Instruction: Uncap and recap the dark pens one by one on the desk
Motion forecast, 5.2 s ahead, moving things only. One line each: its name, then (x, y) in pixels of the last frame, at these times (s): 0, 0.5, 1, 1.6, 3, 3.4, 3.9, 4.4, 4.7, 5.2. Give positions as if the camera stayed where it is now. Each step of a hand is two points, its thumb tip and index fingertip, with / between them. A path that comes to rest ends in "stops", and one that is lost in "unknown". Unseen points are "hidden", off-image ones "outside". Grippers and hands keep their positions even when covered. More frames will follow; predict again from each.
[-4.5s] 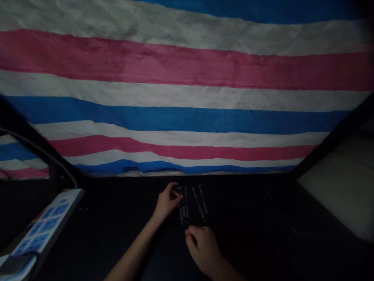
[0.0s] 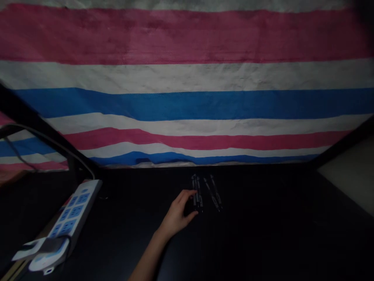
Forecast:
dark pen with grey grip: (212, 194) (212, 194) (211, 194) (193, 217) (196, 216) (196, 215) (188, 207) (194, 215) stops
left hand: (196, 210)/(198, 192) (183, 198)/(184, 189) (184, 199)/(183, 191) (186, 198)/(194, 204) (183, 204)/(191, 209) (183, 204)/(191, 208) (177, 202)/(185, 203) (180, 205)/(189, 207) (181, 207)/(190, 209) (181, 207)/(191, 210)

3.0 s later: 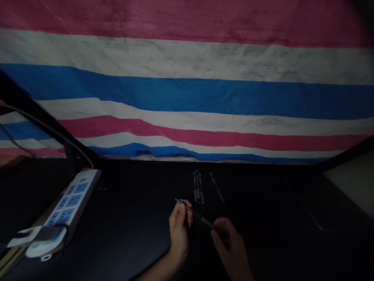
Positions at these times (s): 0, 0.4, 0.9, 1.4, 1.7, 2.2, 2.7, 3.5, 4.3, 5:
dark pen with grey grip: (196, 215) (196, 214) (189, 206) (195, 214) (196, 215) (196, 215) (194, 216) (195, 213) (190, 201) (188, 200)
left hand: (183, 202)/(191, 207) (184, 202)/(192, 206) (177, 199)/(186, 200) (181, 203)/(190, 205) (181, 206)/(191, 208) (182, 205)/(191, 209) (182, 204)/(190, 209) (190, 198)/(195, 207) (191, 194)/(184, 176) (187, 192)/(181, 177)
right hand: (213, 227)/(212, 235) (214, 226)/(212, 231) (227, 227)/(232, 231) (215, 228)/(217, 228) (215, 228)/(215, 228) (211, 230)/(208, 225) (209, 230)/(205, 237) (203, 230)/(204, 247) (204, 228)/(206, 242) (204, 226)/(207, 240)

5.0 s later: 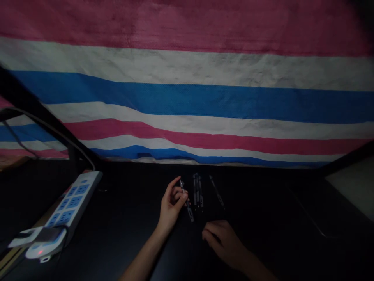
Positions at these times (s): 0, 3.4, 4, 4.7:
dark pen with grey grip: (217, 192) (218, 193) (211, 205) (198, 226)
dark pen with grey grip: (187, 202) (188, 192) stops
right hand: (203, 230)/(206, 244) (219, 203)/(222, 199) (226, 209)/(223, 220) (216, 222)/(214, 235)

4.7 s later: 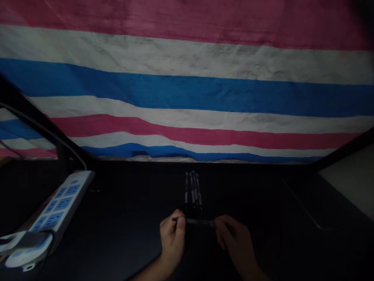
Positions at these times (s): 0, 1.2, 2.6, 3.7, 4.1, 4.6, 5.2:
dark pen with grey grip: (196, 222) (193, 222) (191, 216) (192, 219) (191, 217) (194, 211) (193, 210)
left hand: (182, 214)/(185, 230) (174, 218)/(184, 230) (172, 211)/(181, 223) (174, 212)/(180, 227) (173, 208)/(178, 223) (181, 203)/(185, 210) (192, 203)/(194, 198)
right hand: (214, 218)/(213, 232) (220, 220)/(219, 239) (220, 221)/(218, 218) (214, 224)/(210, 229) (213, 223)/(208, 221) (209, 223)/(207, 230) (205, 224)/(203, 234)

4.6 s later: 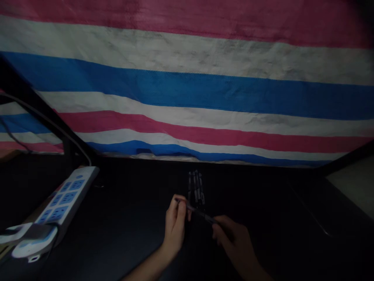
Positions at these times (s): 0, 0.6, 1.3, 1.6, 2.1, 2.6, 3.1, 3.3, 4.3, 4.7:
dark pen with grey grip: (198, 212) (197, 210) (191, 204) (189, 204) (188, 200) (181, 192) (185, 192) (188, 192) (202, 192) (203, 191)
dark pen with grey grip: (189, 188) (189, 188) (189, 188) (189, 188) (189, 188) (189, 188) (189, 188) (189, 188) (206, 194) (208, 192)
dark pen with grey grip: (195, 189) (195, 189) (195, 189) (195, 189) (195, 189) (195, 189) (195, 189) (195, 189) (208, 192) (210, 191)
dark pen with grey grip: (198, 187) (198, 187) (198, 187) (198, 187) (198, 187) (198, 187) (198, 187) (198, 187) (213, 189) (213, 190)
dark pen with grey grip: (202, 190) (202, 190) (202, 190) (202, 190) (202, 190) (202, 190) (202, 190) (202, 190) (217, 190) (219, 192)
left hand: (184, 202)/(188, 209) (197, 203)/(198, 198) (190, 196)/(184, 179) (188, 194)/(182, 178) (187, 191)/(181, 175) (181, 186)/(176, 171) (175, 193)/(182, 187) (183, 196)/(189, 194) (200, 211)/(206, 200) (201, 212)/(207, 199)
right hand: (213, 224)/(210, 231) (208, 225)/(206, 235) (213, 217)/(206, 225) (213, 217)/(207, 225) (215, 214)/(209, 222) (217, 211)/(211, 219) (217, 211)/(211, 201) (216, 211)/(209, 196) (217, 211)/(211, 191) (225, 213)/(216, 193)

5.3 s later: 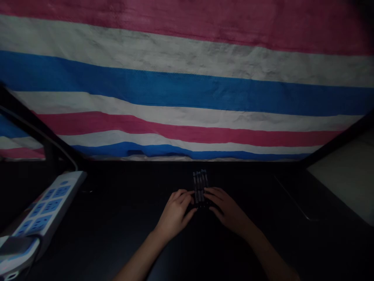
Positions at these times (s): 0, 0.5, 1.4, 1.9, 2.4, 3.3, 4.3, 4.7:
dark pen with grey grip: (195, 188) (196, 189) (193, 189) (193, 193) (198, 202) (194, 203) (196, 207) (195, 208)
left hand: (194, 208)/(196, 204) (194, 207)/(196, 205) (186, 202)/(197, 201) (196, 215)/(206, 213) (193, 199)/(189, 181) (196, 202)/(195, 199) stops
right hand: (213, 206)/(202, 196) (215, 205)/(206, 197) (219, 200)/(211, 195) (204, 208)/(197, 219) (201, 219)/(197, 231) (197, 226)/(196, 236) (199, 223)/(192, 227) (199, 224)/(192, 230)

